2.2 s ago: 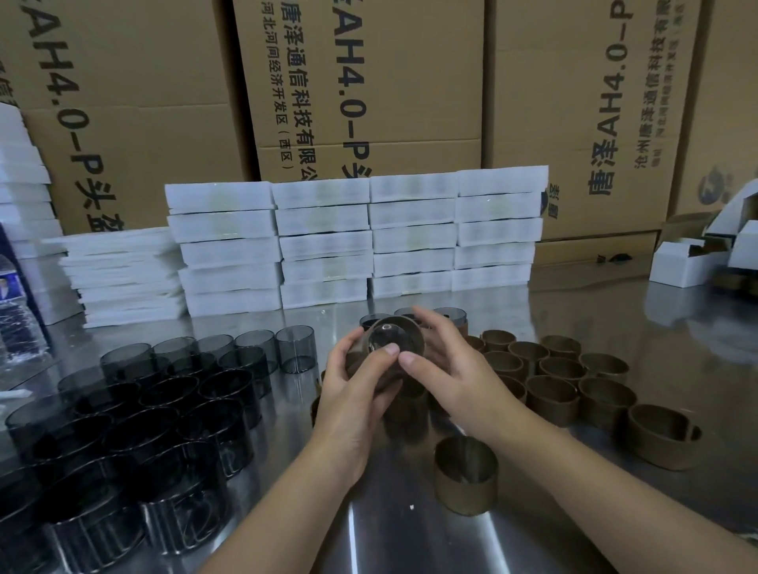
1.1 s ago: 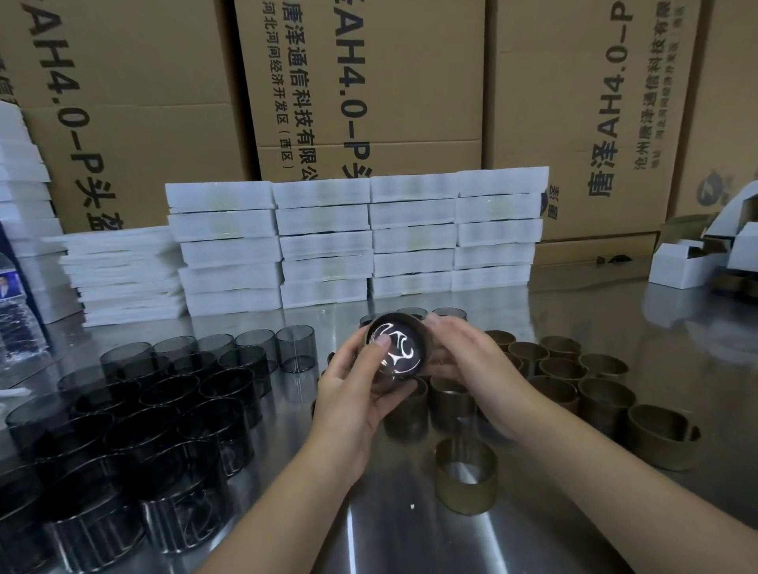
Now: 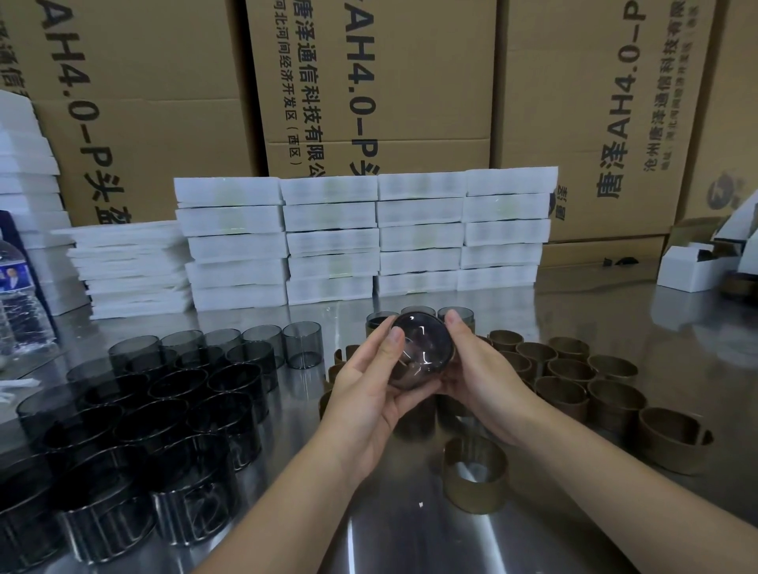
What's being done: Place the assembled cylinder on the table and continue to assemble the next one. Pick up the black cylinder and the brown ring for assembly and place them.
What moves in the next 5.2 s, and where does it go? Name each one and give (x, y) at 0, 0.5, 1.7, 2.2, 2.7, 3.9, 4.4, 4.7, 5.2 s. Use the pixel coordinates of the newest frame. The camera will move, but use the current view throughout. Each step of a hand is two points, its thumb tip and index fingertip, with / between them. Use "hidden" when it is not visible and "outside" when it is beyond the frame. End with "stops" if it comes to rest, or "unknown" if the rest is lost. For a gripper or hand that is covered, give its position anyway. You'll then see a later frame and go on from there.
smoky glass cylinder with brown sleeve: (418, 349) (416, 347) (396, 318) (343, 317) (350, 329) (358, 331) stops
smoky black glass cylinder: (303, 344) (303, 344) (303, 344) (303, 344) (303, 344) (444, 317) (454, 324) (420, 337) (409, 356)
brown ring sleeve: (475, 475) (475, 475) (475, 475) (475, 475) (475, 475) (469, 456) (460, 432) stops
left hand: (403, 336)/(409, 323) (397, 332)/(406, 321) (387, 332)/(412, 340) (406, 360)/(434, 374) (398, 379)/(421, 377) (516, 511)/(503, 411) (473, 414)/(425, 328) (382, 328)/(400, 333) (379, 334)/(414, 339)
right hand: (446, 312)/(403, 328) (440, 313)/(402, 326) (419, 315)/(412, 315) (352, 312)/(349, 311) (362, 323)/(352, 324) (427, 330)/(450, 309) (434, 341)/(466, 301) (407, 368)/(424, 306) (389, 389)/(398, 311)

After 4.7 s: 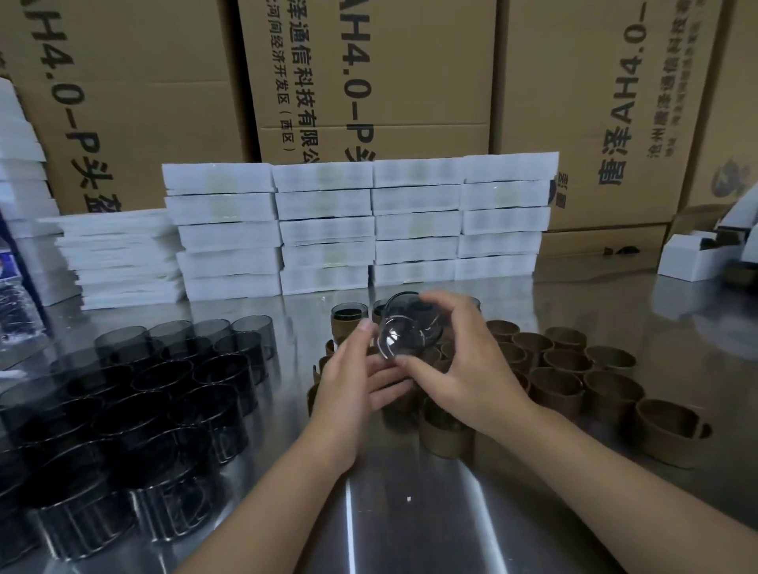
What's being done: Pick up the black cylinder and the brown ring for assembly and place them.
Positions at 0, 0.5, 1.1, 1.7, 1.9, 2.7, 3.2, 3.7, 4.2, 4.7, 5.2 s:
smoky black glass cylinder: (410, 327) (399, 347) (412, 353) (420, 356) (421, 356) (420, 363) (398, 349) (386, 338) (398, 341) (417, 347) (423, 344)
left hand: (370, 318)/(390, 323) (367, 324)/(405, 329) (386, 336)/(407, 325) (400, 343)/(418, 335) (398, 339)/(430, 341) (400, 344)/(413, 325) (380, 333)/(394, 324) (365, 329)/(385, 321) (381, 327)/(395, 322) (396, 335)/(414, 329) (402, 372)/(417, 320)
right hand: (397, 359)/(414, 295) (376, 381)/(388, 301) (381, 378)/(390, 314) (384, 369)/(401, 330) (387, 361)/(407, 335) (415, 315)/(418, 319) (416, 319)/(421, 313) (409, 343)/(405, 313) (385, 372)/(398, 298) (380, 377)/(397, 319) (412, 315)/(411, 322)

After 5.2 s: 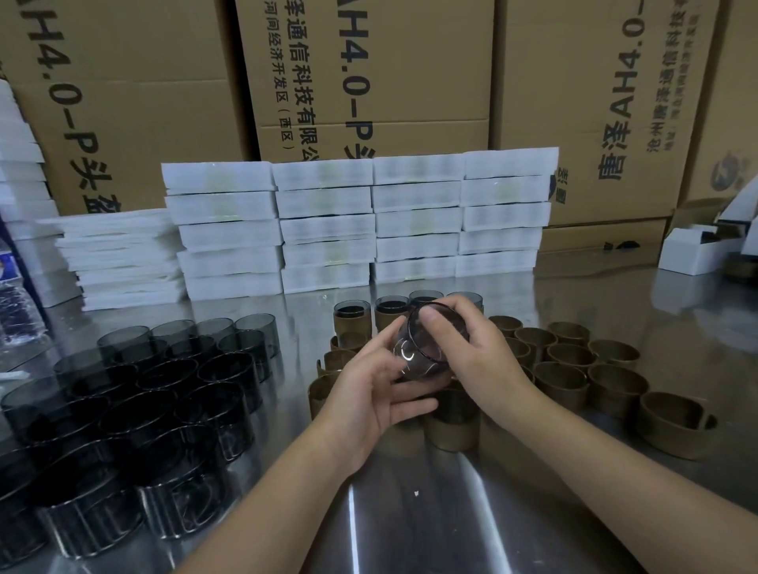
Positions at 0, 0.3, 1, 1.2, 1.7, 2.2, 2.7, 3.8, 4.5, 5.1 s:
smoky black glass cylinder: (428, 340) (432, 339) (407, 322) (407, 318) (413, 316) (408, 315) (401, 322) (416, 324) stops
left hand: (408, 368)/(422, 316) (429, 344)/(429, 327) (395, 319)/(433, 327) (395, 315)/(427, 321) (397, 320)/(420, 321) (374, 313)/(431, 328) (429, 342)/(417, 321) (436, 340)/(426, 308) stops
right hand: (417, 311)/(416, 318) (464, 282)/(428, 303) (388, 357)/(391, 313) (393, 353)/(392, 316) (410, 323)/(394, 317) (427, 303)/(396, 314) (417, 316)/(405, 324) (420, 312)/(393, 328) (410, 310)/(396, 329) (428, 308)/(402, 330)

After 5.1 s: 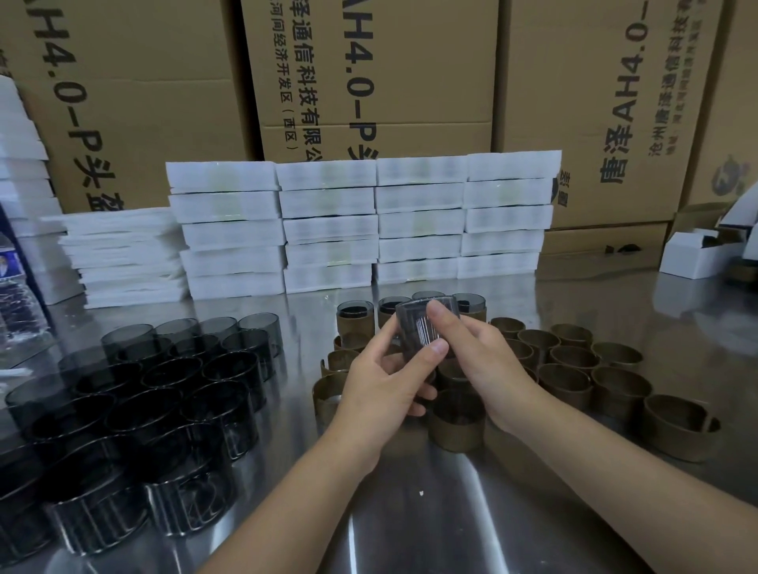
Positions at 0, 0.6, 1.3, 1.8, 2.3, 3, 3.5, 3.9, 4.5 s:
smoky black glass cylinder: (426, 328) (439, 327) (431, 330) (406, 333) (420, 337) (432, 350) (434, 349) (425, 328) (386, 329)
left hand: (445, 342)/(430, 306) (450, 346)/(449, 312) (449, 343)/(434, 312) (387, 311)/(431, 333) (409, 316)/(444, 334) (414, 316)/(453, 367) (415, 318)/(461, 363) (425, 329)/(429, 338) (371, 310)/(391, 316)
right hand: (434, 308)/(408, 330) (454, 281)/(398, 315) (445, 294)/(403, 319) (391, 363)/(396, 296) (390, 373)/(401, 293) (407, 340)/(406, 306) (424, 321)/(404, 303) (443, 299)/(425, 275) (434, 299)/(431, 356)

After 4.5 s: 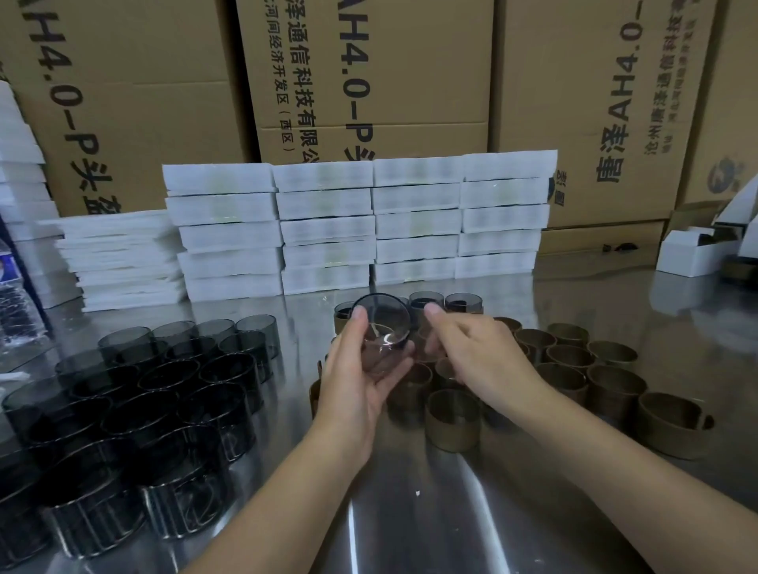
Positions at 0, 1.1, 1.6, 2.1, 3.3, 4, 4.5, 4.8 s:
smoky black glass cylinder: (381, 330) (359, 331) (374, 346) (377, 333) (377, 327) (390, 332) stops
brown ring sleeve: (452, 420) (424, 297) (399, 317) (387, 324) (395, 326) (392, 332) stops
left hand: (367, 312)/(387, 317) (345, 308)/(344, 307) (342, 309)/(381, 313) (407, 329)/(371, 300) (400, 336)/(370, 299) (381, 318)/(378, 307) (366, 314)/(392, 314) (368, 313)/(398, 308)
right hand: (430, 299)/(427, 356) (422, 316)/(433, 330) (404, 335)/(422, 342) (398, 348)/(421, 349) (420, 323)/(409, 304) (413, 317)/(405, 316) (420, 309)/(395, 330) (418, 313)/(394, 329)

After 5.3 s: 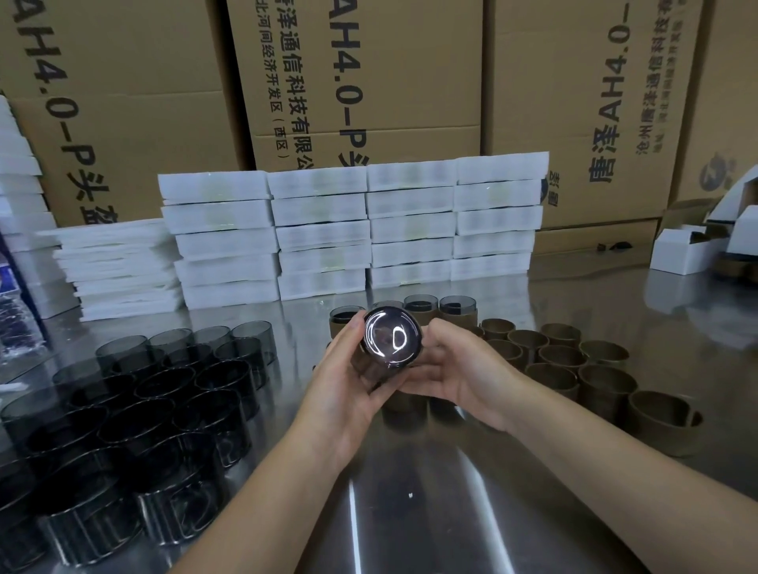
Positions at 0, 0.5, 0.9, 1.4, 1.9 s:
left hand: (366, 319)/(388, 318) (362, 316)/(391, 319) (363, 315)/(390, 316) (365, 315)/(393, 315) (348, 321)/(385, 324)
right hand: (413, 342)/(387, 344) (408, 341)/(393, 343) (413, 342)/(411, 345) (416, 342)/(408, 342) (409, 325)/(389, 335)

